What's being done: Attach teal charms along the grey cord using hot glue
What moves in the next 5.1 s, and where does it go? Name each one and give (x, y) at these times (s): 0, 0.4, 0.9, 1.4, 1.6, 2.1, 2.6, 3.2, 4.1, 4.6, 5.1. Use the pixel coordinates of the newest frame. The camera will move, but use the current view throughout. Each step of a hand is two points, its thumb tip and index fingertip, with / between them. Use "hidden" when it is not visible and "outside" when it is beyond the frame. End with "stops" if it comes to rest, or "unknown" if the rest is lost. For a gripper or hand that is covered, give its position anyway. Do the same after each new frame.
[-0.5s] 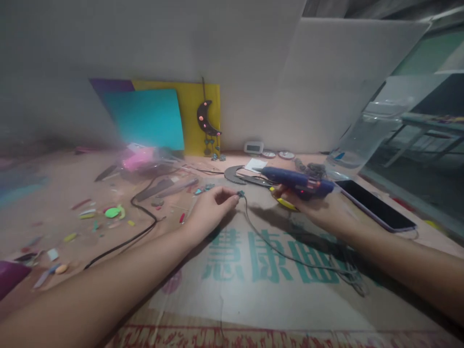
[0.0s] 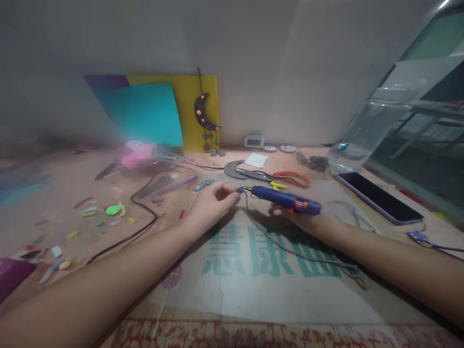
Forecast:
blue hot glue gun: (290, 191) (284, 203) stops

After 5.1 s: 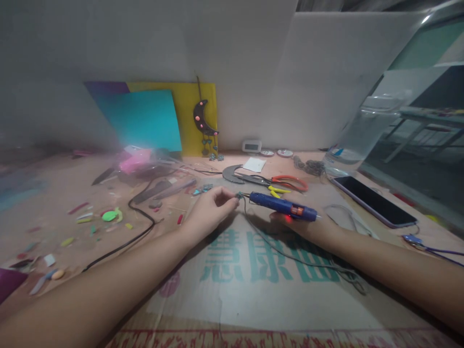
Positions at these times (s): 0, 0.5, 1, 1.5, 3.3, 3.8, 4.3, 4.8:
blue hot glue gun: (283, 206) (283, 206) (285, 198) (298, 153) (277, 157) stops
grey cord: (307, 264) (307, 264) (307, 264) (306, 262) (293, 258) (250, 222) (305, 261) (252, 208)
right hand: (270, 214)/(281, 216) (271, 214)/(281, 218) (274, 206)/(276, 202) (292, 159)/(293, 161) unknown

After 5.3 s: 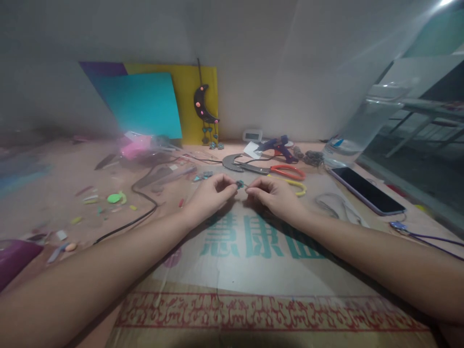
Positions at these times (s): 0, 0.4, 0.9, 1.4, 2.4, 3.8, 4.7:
left hand: (238, 186)/(234, 189) (237, 185)/(234, 188) (238, 185)/(234, 188) (239, 187)/(235, 190) (242, 187)/(240, 191) (243, 193)/(242, 196) (243, 191)/(238, 194)
right hand: (247, 189)/(249, 194) (243, 193)/(243, 184) (248, 188)/(249, 197) (246, 190)/(241, 195) (246, 187)/(244, 193) (248, 188)/(244, 187) (249, 190)/(246, 188)

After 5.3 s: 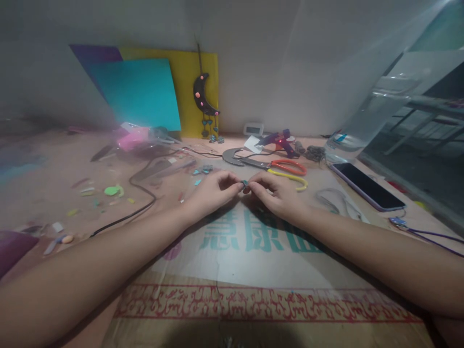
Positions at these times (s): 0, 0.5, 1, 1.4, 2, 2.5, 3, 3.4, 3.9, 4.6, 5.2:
right hand: (250, 185)/(248, 192) (249, 186)/(246, 191) (249, 184)/(248, 180) (253, 180)/(250, 184) (252, 181)/(249, 186) (252, 179)/(248, 181) (248, 182)/(250, 174) (245, 181)/(244, 184) (244, 182)/(248, 185) (249, 182)/(250, 184) (245, 183)/(246, 185)

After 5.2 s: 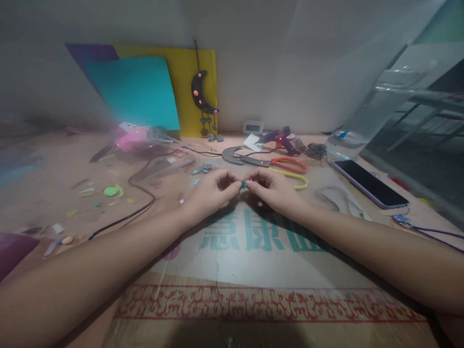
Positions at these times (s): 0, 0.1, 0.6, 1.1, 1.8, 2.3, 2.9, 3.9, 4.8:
left hand: (243, 184)/(239, 188) (243, 182)/(238, 187) (243, 182)/(243, 180) (243, 182)/(241, 185) stops

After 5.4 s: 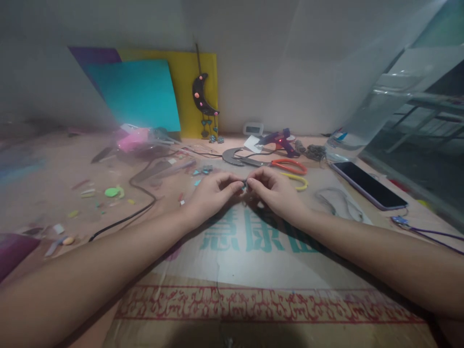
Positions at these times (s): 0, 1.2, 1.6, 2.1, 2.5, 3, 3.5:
left hand: (242, 184)/(244, 188) (244, 185)/(242, 187) (242, 183)/(244, 183) (236, 175)/(235, 183) (242, 181)/(239, 185) (243, 183)/(241, 188) (244, 186)/(242, 189)

